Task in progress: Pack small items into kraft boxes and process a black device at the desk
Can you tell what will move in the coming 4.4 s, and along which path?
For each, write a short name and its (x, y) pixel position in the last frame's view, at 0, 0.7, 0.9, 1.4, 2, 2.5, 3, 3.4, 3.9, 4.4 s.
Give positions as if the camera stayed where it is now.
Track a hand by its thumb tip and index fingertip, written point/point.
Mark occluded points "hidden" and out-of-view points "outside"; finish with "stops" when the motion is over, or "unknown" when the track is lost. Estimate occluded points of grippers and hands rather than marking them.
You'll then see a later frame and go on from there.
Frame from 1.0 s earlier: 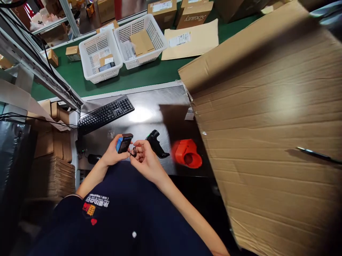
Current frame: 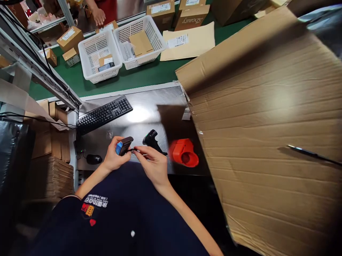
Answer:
small black and blue box: (125, 146) (129, 149) (127, 156) (133, 156) stops
left hand: (131, 152)/(125, 142) (131, 158)/(129, 142) (135, 165)/(132, 145) (135, 166)/(140, 159) (137, 164)/(136, 156) (139, 161)/(136, 147) (138, 161)/(136, 151) (136, 159)/(137, 151) (138, 162)/(137, 150) (137, 163)/(137, 151)
right hand: (134, 151)/(132, 150) (148, 148)/(147, 146) (136, 154)/(128, 153) (147, 165)/(137, 161) (146, 158)/(142, 155) (145, 159)/(140, 156) (144, 157)/(141, 156) (144, 157)/(137, 157) (144, 157)/(139, 156) (144, 157)/(140, 159)

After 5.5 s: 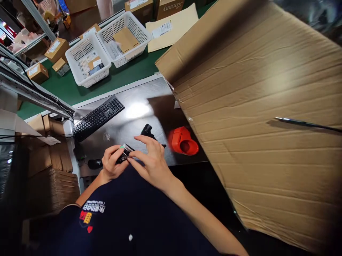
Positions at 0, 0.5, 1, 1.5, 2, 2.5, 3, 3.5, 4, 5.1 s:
clear plastic wrapper: (107, 136) (107, 136) (107, 136) (107, 136) (107, 140) (119, 136) (122, 137) (122, 141) (123, 142) (122, 145)
left hand: (128, 158)/(123, 149) (125, 154)/(123, 151) (124, 155)/(124, 152) (128, 142)/(129, 141) (109, 135)/(105, 137) (119, 135)/(118, 136) (118, 137)/(117, 136) (117, 139)/(117, 141) (119, 141)/(119, 140) (117, 141)/(118, 144)
right hand: (131, 156)/(130, 156) (128, 154)/(125, 151) (127, 154)/(124, 152) (132, 149)/(133, 141) (131, 152)/(131, 147) (125, 136)/(126, 137) (128, 137)/(130, 139) (127, 140)/(128, 143) stops

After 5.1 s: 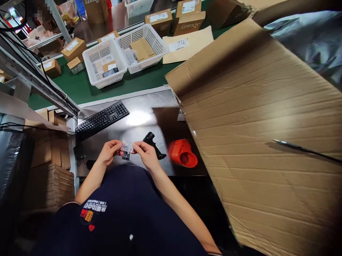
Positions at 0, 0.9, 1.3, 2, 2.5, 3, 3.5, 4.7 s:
clear plastic wrapper: (127, 147) (127, 147) (125, 148) (124, 146) (125, 148) (115, 145) hidden hidden
narrow white label strip: hidden hidden hidden (125, 144) (126, 145) (139, 145) (131, 144) (129, 147)
left hand: (123, 143)/(122, 146) (126, 147)/(121, 150) (126, 147)/(123, 151) (123, 142)/(121, 142) (125, 146)/(123, 148) (118, 142)/(114, 141) (134, 145)/(133, 144) (129, 151)/(132, 147)
right hand: (133, 144)/(132, 148) (130, 146)/(130, 142) (125, 149)/(125, 151) (129, 146)/(126, 145) (127, 147)/(125, 145) (141, 142)/(141, 144) (135, 148)/(134, 148) (129, 150)/(129, 149)

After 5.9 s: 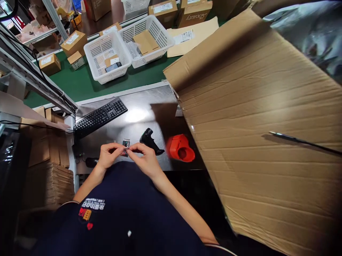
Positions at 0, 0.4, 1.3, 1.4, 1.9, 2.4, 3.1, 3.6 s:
narrow white label strip: (126, 149) (126, 149) (130, 149) (131, 149) (137, 151) (146, 158) (149, 162) (106, 162)
left hand: (124, 147)/(126, 149) (126, 149)/(127, 147) (128, 149)/(130, 150) (128, 150)/(131, 151) (132, 152)/(133, 153) (137, 155)/(133, 161) (146, 161)/(148, 159) (107, 161)/(104, 153)
right hand: (127, 149)/(128, 152) (127, 152)/(125, 151) (132, 151)/(128, 151) (133, 152)/(129, 151) (142, 152)/(138, 154) (156, 157)/(156, 160) (157, 159)/(155, 164) (106, 162)/(111, 160)

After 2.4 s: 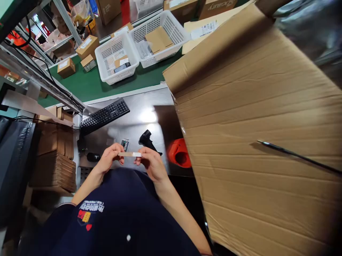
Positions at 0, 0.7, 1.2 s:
narrow white label strip: (130, 154) (135, 159) (100, 155)
left hand: (121, 151)/(119, 155) (132, 158)/(136, 156) (101, 155)/(100, 148)
right hand: (139, 154)/(139, 157) (141, 156)/(140, 161) (99, 155)/(105, 154)

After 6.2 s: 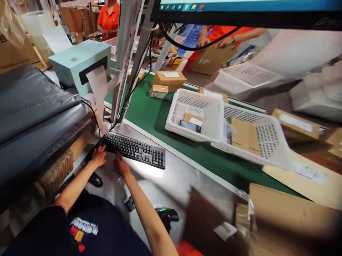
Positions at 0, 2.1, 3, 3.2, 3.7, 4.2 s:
narrow white label strip: hidden hidden (131, 174) (135, 170) (141, 163) (143, 160)
left hand: (104, 160)/(105, 159) (130, 164)/(125, 166) (126, 171)/(124, 182) (134, 171)/(130, 174) (142, 164)/(137, 165) (144, 163)/(139, 164)
right hand: (117, 164)/(114, 162) (130, 167)/(132, 171) (147, 173)/(141, 173) (157, 170)/(158, 167) (153, 168)/(154, 163) (152, 162)/(154, 158)

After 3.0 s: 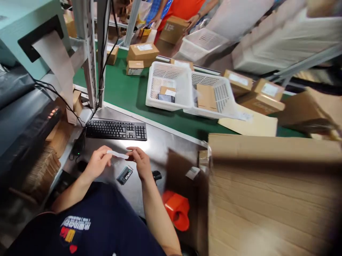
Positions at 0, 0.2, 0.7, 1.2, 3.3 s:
narrow white label strip: (118, 154) (121, 149) (126, 141) (127, 138) (112, 135)
left hand: (112, 153)/(112, 164) (120, 151)/(118, 154) (127, 142)/(122, 144) (128, 140)/(124, 143) (115, 137)/(112, 139)
right hand: (132, 149)/(127, 150) (141, 143)/(142, 140) (138, 142)/(138, 138) (137, 137)/(138, 134) unknown

